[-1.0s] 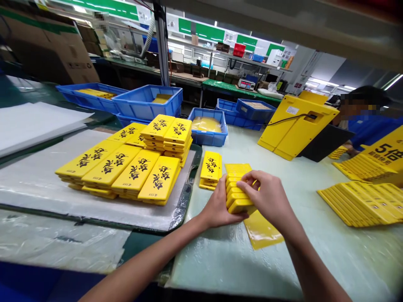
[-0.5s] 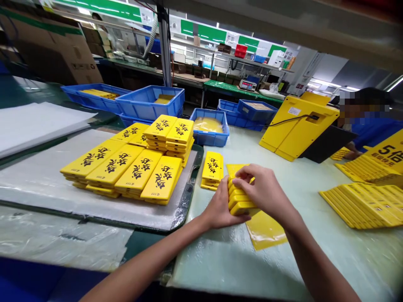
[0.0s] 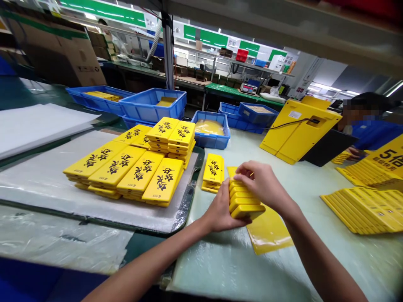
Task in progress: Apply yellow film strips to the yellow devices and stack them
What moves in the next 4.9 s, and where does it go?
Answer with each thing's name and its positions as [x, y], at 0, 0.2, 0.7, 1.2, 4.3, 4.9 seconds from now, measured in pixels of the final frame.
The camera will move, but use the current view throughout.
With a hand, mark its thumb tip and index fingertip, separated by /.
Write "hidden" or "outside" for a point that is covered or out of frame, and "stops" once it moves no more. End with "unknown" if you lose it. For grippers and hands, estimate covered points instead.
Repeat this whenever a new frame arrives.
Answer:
stack of yellow devices: [244, 200] [245, 199] [244, 201] [244, 203] [359, 208] [359, 208]
stack of yellow devices: [213, 172] [213, 172] [213, 172] [213, 172] [247, 226] [240, 204]
left hand: [251, 225]/[236, 179] [251, 225]/[234, 178] [247, 232]/[234, 180] [249, 232]/[234, 181] [233, 219]/[242, 195] [211, 204]/[205, 186]
right hand: [240, 174]/[240, 178] [261, 175]/[258, 180] [220, 124]/[219, 124] [219, 130]/[218, 123] unknown

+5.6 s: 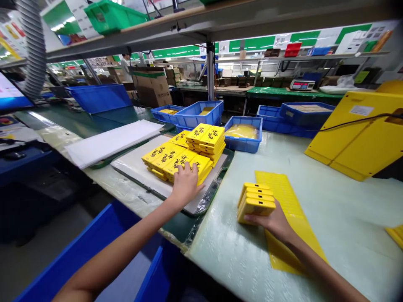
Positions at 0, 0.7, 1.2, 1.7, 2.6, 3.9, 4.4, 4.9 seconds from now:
stack of yellow devices: [256, 204] [256, 205] [256, 205] [257, 199] [261, 192] [262, 194] stops
small stack of yellow devices: [198, 169] [200, 172] [221, 179] [255, 177] hidden hidden hidden hidden
yellow film sheet: [290, 214] [290, 214] [290, 214] [290, 214] [290, 214] [297, 216] [295, 221] [293, 231]
yellow film strip: hidden hidden hidden hidden hidden hidden [297, 223] [264, 174]
left hand: [200, 181]/[194, 168] [205, 186]/[196, 163] [229, 175]/[230, 174] [266, 162]/[262, 165] [268, 219]/[251, 167] [267, 223]/[252, 169] [267, 224]/[252, 170] [269, 228]/[250, 171]
right hand: [244, 218]/[247, 200] [245, 218]/[249, 201] [245, 219]/[248, 196] [249, 210]/[264, 173] [301, 226]/[306, 221] [298, 233]/[299, 238] [301, 216]/[307, 223] [264, 169]/[270, 173]

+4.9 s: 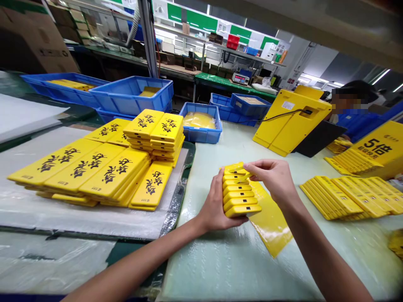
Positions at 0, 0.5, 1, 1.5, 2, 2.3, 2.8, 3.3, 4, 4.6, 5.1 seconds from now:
yellow film strip: [240, 170] [244, 178] [244, 178] [244, 178] [243, 179] [249, 173] [235, 167] [234, 168] hidden hidden hidden
left hand: [249, 222]/[224, 169] [248, 221]/[222, 168] [248, 220]/[221, 167] [249, 221]/[222, 166] [248, 220]/[221, 166] [248, 220]/[222, 166] [248, 219]/[222, 166] [248, 220]/[224, 167] [246, 215]/[225, 165] stops
right hand: [241, 166]/[245, 168] [237, 167]/[241, 172] [237, 167]/[239, 171] [236, 167]/[239, 171] [236, 169]/[239, 172] [247, 168]/[246, 163] [240, 169]/[243, 169] [238, 172]/[241, 170] [256, 173]/[253, 174] [262, 193]/[263, 196] [262, 194]/[262, 194]

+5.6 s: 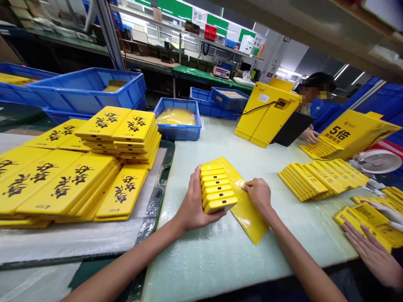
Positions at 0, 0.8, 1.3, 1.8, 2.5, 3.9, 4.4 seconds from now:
yellow film strip: hidden [247, 176] [215, 177] [214, 175] hidden hidden hidden
yellow film strip: hidden [259, 186] [230, 190] [233, 190] [218, 180] hidden hidden
right hand: [245, 186]/[243, 188] [251, 171]/[253, 176] [218, 171]/[225, 180] [222, 175]/[234, 184] [222, 172]/[227, 172] [240, 203]/[239, 205] [238, 204]/[239, 203]

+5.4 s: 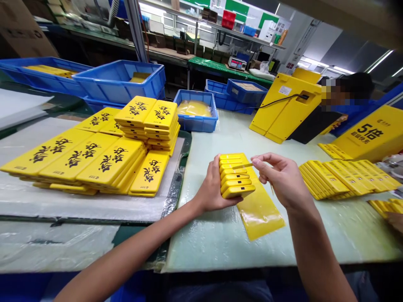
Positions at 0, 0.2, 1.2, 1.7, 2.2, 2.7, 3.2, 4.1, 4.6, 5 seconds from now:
yellow film strip: hidden [268, 197] [258, 165] [237, 181] [236, 178] hidden hidden hidden hidden hidden
yellow film strip: hidden hidden hidden hidden hidden hidden [257, 180] [236, 183] hidden hidden
yellow film strip: hidden hidden hidden hidden hidden hidden hidden hidden [249, 176] [250, 193]
right hand: [253, 161]/[257, 166] [246, 165]/[252, 170] [268, 161]/[270, 160] [243, 178]/[243, 177] [240, 176]/[243, 156] [260, 181]/[258, 180] [263, 182]/[264, 183] [241, 186]/[242, 179] [246, 173]/[254, 167] [253, 197]/[262, 200]

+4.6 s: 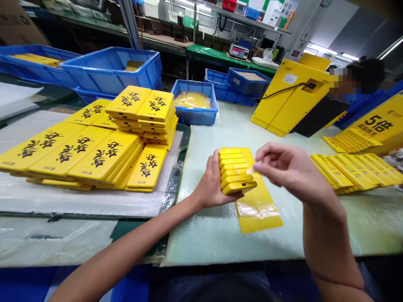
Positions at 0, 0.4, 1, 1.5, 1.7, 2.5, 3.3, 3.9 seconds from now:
yellow film strip: [249, 171] [250, 189] [249, 188] [238, 186] [236, 185] [235, 184] [235, 186] hidden
right hand: [247, 168]/[255, 162] [253, 193]/[263, 196] [257, 189]/[277, 190] [239, 188]/[256, 176] [238, 186]/[254, 175] [238, 180]/[259, 180] [248, 178]/[247, 184] [249, 165]/[247, 171]

